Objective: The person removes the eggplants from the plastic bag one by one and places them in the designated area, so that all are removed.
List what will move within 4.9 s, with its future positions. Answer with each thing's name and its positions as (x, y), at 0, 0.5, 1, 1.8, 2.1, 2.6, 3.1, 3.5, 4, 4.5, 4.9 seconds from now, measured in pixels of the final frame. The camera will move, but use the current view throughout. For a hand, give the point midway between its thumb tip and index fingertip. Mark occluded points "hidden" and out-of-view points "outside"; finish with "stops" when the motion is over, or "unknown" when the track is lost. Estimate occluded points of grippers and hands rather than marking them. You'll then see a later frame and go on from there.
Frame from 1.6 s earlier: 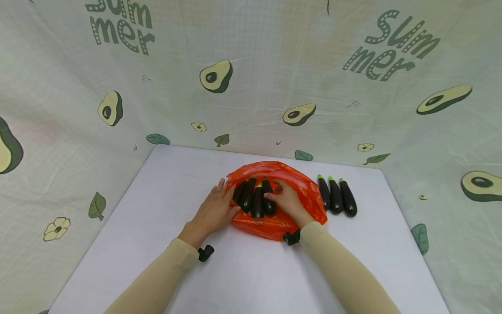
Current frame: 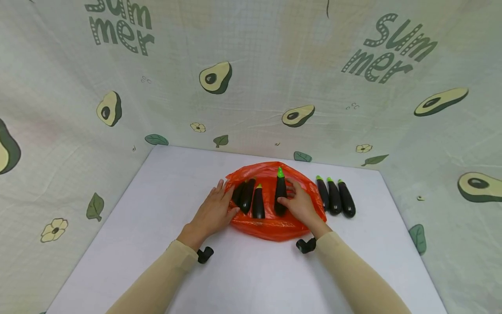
dark purple eggplant with green stem: (281, 193) (287, 190) (291, 188) (298, 186) (303, 185) (312, 185) (325, 182) (337, 179) (353, 183) (364, 189) (366, 193)
right hand: (285, 189) (291, 186) (295, 183) (304, 182) (310, 180) (318, 179) (333, 175) (346, 172) (360, 175) (372, 181) (374, 186)

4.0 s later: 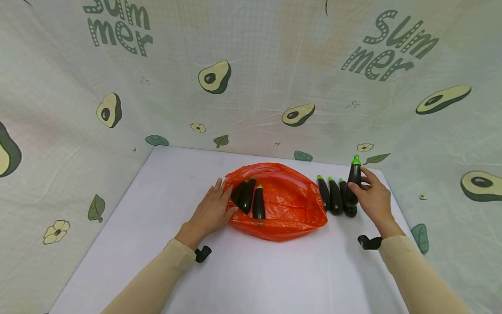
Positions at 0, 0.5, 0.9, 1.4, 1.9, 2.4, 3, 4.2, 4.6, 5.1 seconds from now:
dark purple eggplant with green stem: (354, 182) (365, 188) (367, 192) (366, 196) (363, 199) stops
right hand: (362, 175) (374, 181) (376, 185) (373, 190) (369, 193) (368, 194) (372, 191) (297, 179) (272, 189) (260, 197)

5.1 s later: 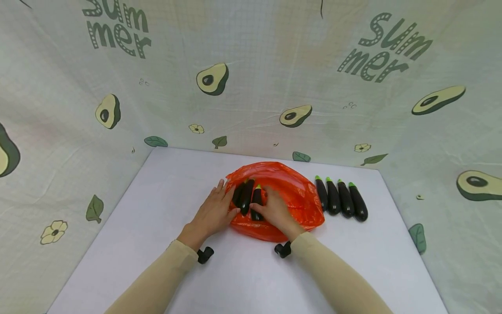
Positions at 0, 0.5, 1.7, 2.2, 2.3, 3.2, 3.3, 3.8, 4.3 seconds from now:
dark purple eggplant with green stem: (256, 203) (257, 203) (272, 192) (276, 189) (278, 189) (287, 186) (289, 185) (302, 179) (335, 177)
right hand: (257, 197) (257, 199) (275, 191) (279, 189) (281, 188) (290, 186) (293, 184) (308, 177) (343, 174)

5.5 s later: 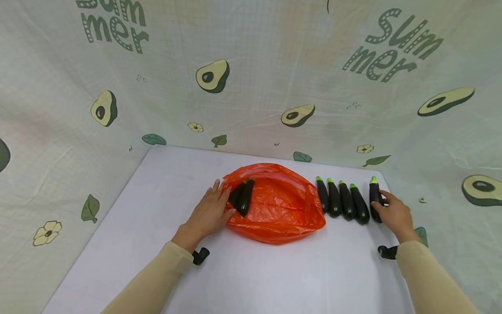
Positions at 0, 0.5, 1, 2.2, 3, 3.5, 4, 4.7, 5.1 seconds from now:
right hand: (385, 197) (381, 201) (380, 201) (377, 190) (351, 180) (322, 176) (293, 177) (259, 185) (252, 187)

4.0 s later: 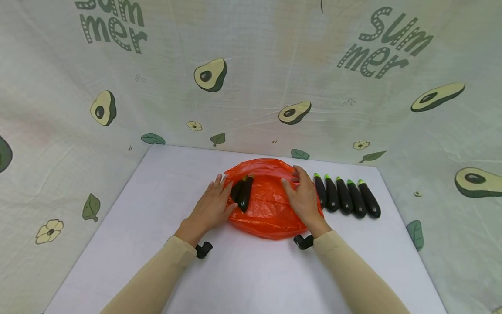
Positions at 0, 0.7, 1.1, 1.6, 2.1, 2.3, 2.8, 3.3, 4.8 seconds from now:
dark purple eggplant with green stem: (246, 194) (246, 194) (246, 194) (245, 195) (247, 195) (253, 195) (260, 195) (265, 192) (312, 186)
right hand: (290, 174) (257, 182) (251, 184) (247, 185) (250, 186) (254, 190) (261, 190) (267, 188) (320, 180)

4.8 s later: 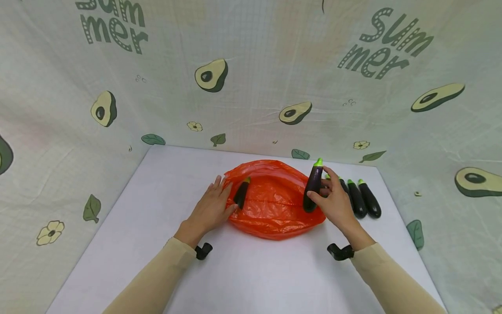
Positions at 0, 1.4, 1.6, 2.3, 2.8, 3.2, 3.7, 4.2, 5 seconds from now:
dark purple eggplant with green stem: (313, 187) (340, 222) (338, 225) (335, 229) (333, 232) stops
right hand: (321, 180) (345, 215) (342, 218) (337, 223) (334, 226) (334, 227) (335, 225) (338, 212) (295, 189)

